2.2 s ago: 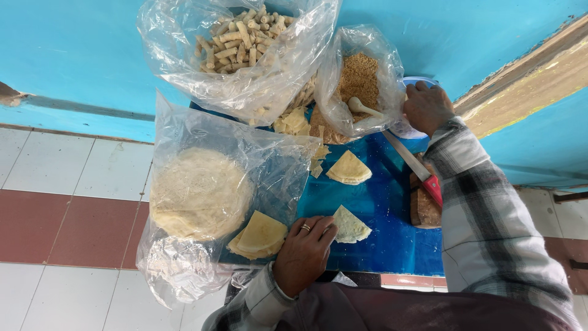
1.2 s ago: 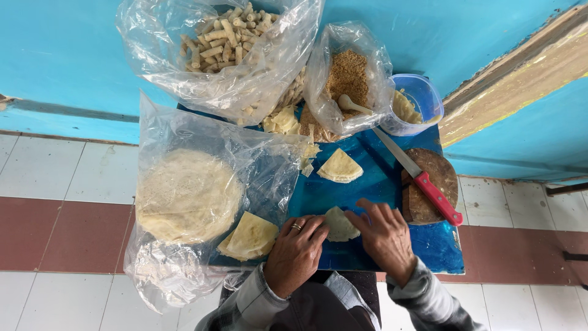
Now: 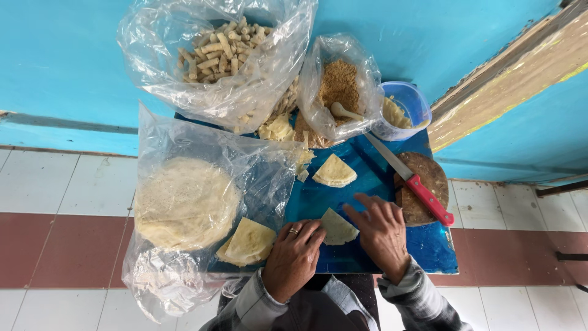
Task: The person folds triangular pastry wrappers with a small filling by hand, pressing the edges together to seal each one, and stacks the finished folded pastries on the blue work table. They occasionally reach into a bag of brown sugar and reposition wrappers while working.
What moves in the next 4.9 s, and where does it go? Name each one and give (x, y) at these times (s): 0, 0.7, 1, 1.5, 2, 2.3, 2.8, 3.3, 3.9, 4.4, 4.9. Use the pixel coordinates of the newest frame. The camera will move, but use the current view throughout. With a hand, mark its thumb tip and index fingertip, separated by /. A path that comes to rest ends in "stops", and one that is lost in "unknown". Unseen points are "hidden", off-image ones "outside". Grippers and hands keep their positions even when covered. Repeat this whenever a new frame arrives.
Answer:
small cream plastic spoon: (345, 112) (344, 111) (347, 95) (344, 106) (354, 106) (360, 107) (363, 107) (366, 107) (349, 219) (338, 225) (344, 214)
left hand: (319, 244)/(322, 231) (318, 247)/(323, 232) (323, 249)/(326, 234) (320, 247)/(323, 234) (314, 239)/(318, 228) (313, 238)/(317, 227) (316, 240)/(320, 228) (317, 241)/(320, 229) (321, 228)/(322, 213) (320, 233)/(320, 214) (323, 233)/(323, 218)
right hand: (361, 217)/(345, 204) (349, 112)/(348, 109) (360, 97)/(359, 99) (352, 108)/(346, 105) (364, 112)/(362, 108) (367, 115)/(364, 110) (375, 113)/(372, 107) (376, 112)/(372, 107) (363, 226)/(359, 218) (355, 238)/(349, 228) (373, 228)/(364, 217)

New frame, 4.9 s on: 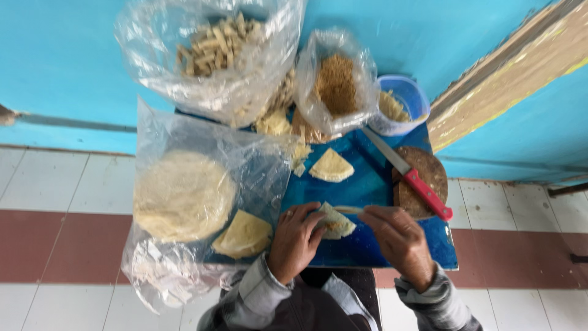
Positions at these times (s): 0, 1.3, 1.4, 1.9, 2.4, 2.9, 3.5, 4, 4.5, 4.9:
small cream plastic spoon: (342, 209) (339, 108) (344, 105) (359, 157) (332, 212) (329, 220) (352, 100) (338, 105) stops
left hand: (323, 229)/(323, 214) (323, 227)/(325, 218) (325, 229)/(325, 221) (318, 219)/(321, 212) (318, 217)/(317, 200) (314, 225)/(316, 211) (312, 233)/(305, 230) (314, 233)/(306, 233) (326, 237)/(323, 229) (319, 241)/(323, 230)
right hand: (373, 223)/(363, 212) (345, 100)/(343, 100) (352, 97)/(350, 95) (378, 159)/(374, 152) (355, 221)/(347, 211) (359, 231)/(345, 220) (371, 102)/(371, 95) (353, 232)/(361, 223) (337, 237)/(344, 224) (332, 247)/(331, 228)

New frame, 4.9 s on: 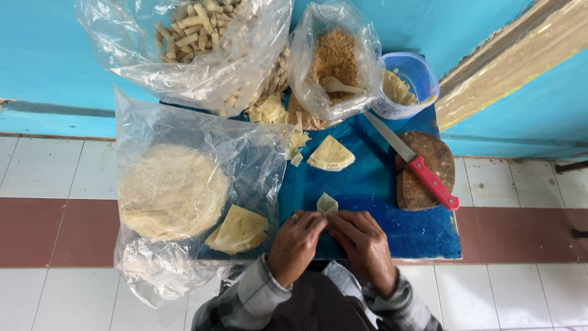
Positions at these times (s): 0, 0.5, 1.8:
left hand: (320, 228)/(324, 218) (320, 215)/(318, 212) (321, 211)/(319, 203)
right hand: (333, 234)/(332, 216) (327, 215)/(331, 208) (330, 214)/(331, 206)

